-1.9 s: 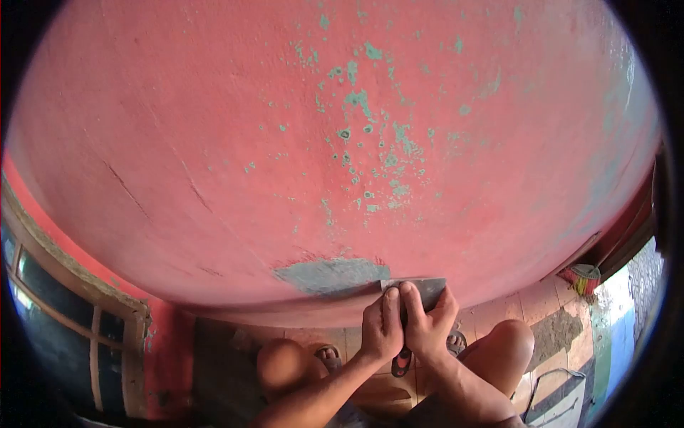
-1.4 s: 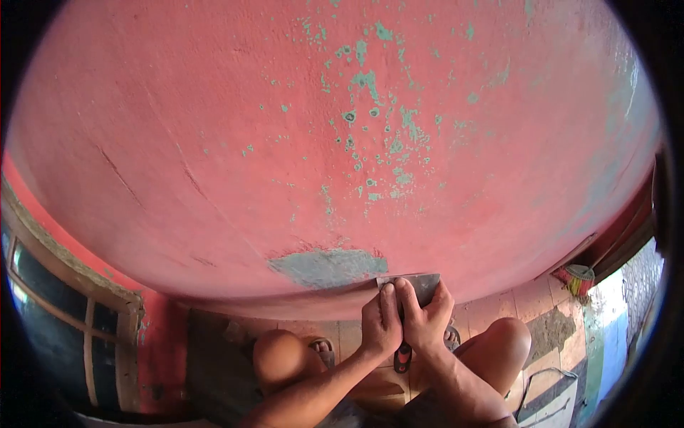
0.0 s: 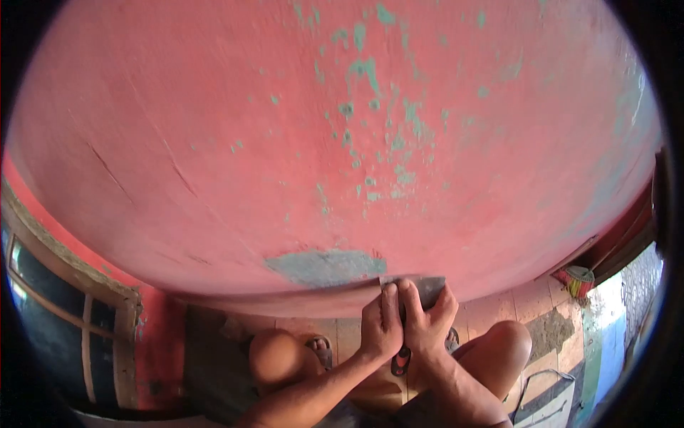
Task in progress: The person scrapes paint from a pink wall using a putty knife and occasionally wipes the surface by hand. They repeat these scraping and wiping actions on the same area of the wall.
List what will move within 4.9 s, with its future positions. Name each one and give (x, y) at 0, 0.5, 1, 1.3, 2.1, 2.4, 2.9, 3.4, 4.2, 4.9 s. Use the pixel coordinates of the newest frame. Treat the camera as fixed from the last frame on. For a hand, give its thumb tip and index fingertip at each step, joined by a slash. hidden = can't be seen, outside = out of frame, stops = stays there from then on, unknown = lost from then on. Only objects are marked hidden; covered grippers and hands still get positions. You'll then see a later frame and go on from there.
putty knife with red and black handle: (408, 314) (412, 315) (410, 309) (409, 311) (517, 299) (521, 296) (542, 296) (533, 292) (511, 298) (479, 320)
left hand: (391, 289)/(401, 300) (395, 289)/(406, 299) (395, 288)/(402, 291) (390, 285)/(402, 292) (383, 299)/(343, 277) (405, 328)/(412, 291) (376, 300)/(397, 274) (343, 283)/(313, 248) (317, 298)/(309, 270) (278, 290)/(198, 256)
right hand: (408, 284)/(416, 284) (411, 285)/(418, 285) (408, 277)/(415, 278) (406, 278)/(414, 279) (539, 254)/(524, 260) (545, 253)/(533, 255) (569, 263)/(555, 259) (560, 256)/(547, 258) (540, 257)/(528, 258) (504, 280)/(503, 266)

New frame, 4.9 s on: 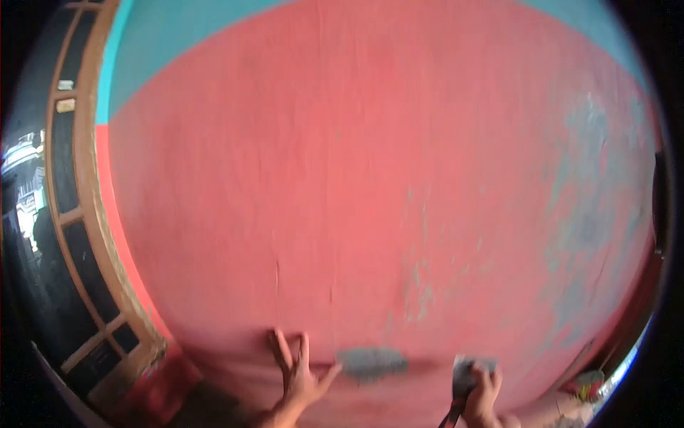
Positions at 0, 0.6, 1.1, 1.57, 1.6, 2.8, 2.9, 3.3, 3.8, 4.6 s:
putty knife with red and black handle: (463, 394) (452, 372) (411, 392) (410, 388) stops
left hand: (337, 369)/(300, 335) (358, 377)/(342, 352) (406, 374)/(400, 385) (401, 375)/(403, 383) (402, 374)/(405, 382) (407, 366)/(413, 376) (407, 368)/(412, 379) (411, 362)/(417, 368) (410, 360)/(416, 369) (405, 364)/(411, 371)
right hand: (478, 368)/(479, 362) (467, 342)/(460, 343) (425, 367)/(417, 369) (420, 365)/(414, 370) (421, 364)/(415, 370) (424, 361)/(420, 368) (424, 365)/(420, 371) (426, 359)/(422, 364) stops

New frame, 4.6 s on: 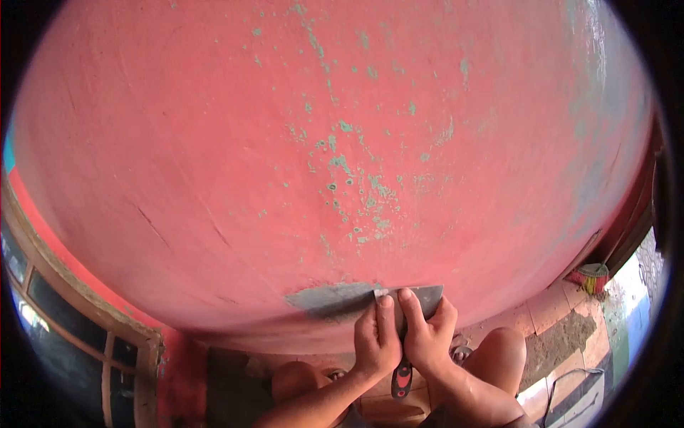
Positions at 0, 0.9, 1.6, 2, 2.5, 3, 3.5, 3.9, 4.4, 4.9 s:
putty knife with red and black handle: (405, 328) (410, 323) (412, 329) (410, 322) (417, 326) (418, 331) (418, 326) stops
left hand: (385, 299)/(397, 303) (393, 303)/(405, 309) (394, 302)/(406, 313) (392, 296)/(406, 305) (397, 297)/(410, 306) (399, 301)/(413, 312) (401, 293)/(410, 306) (402, 301)/(408, 312) (399, 299)/(408, 311) (396, 291)/(408, 306)

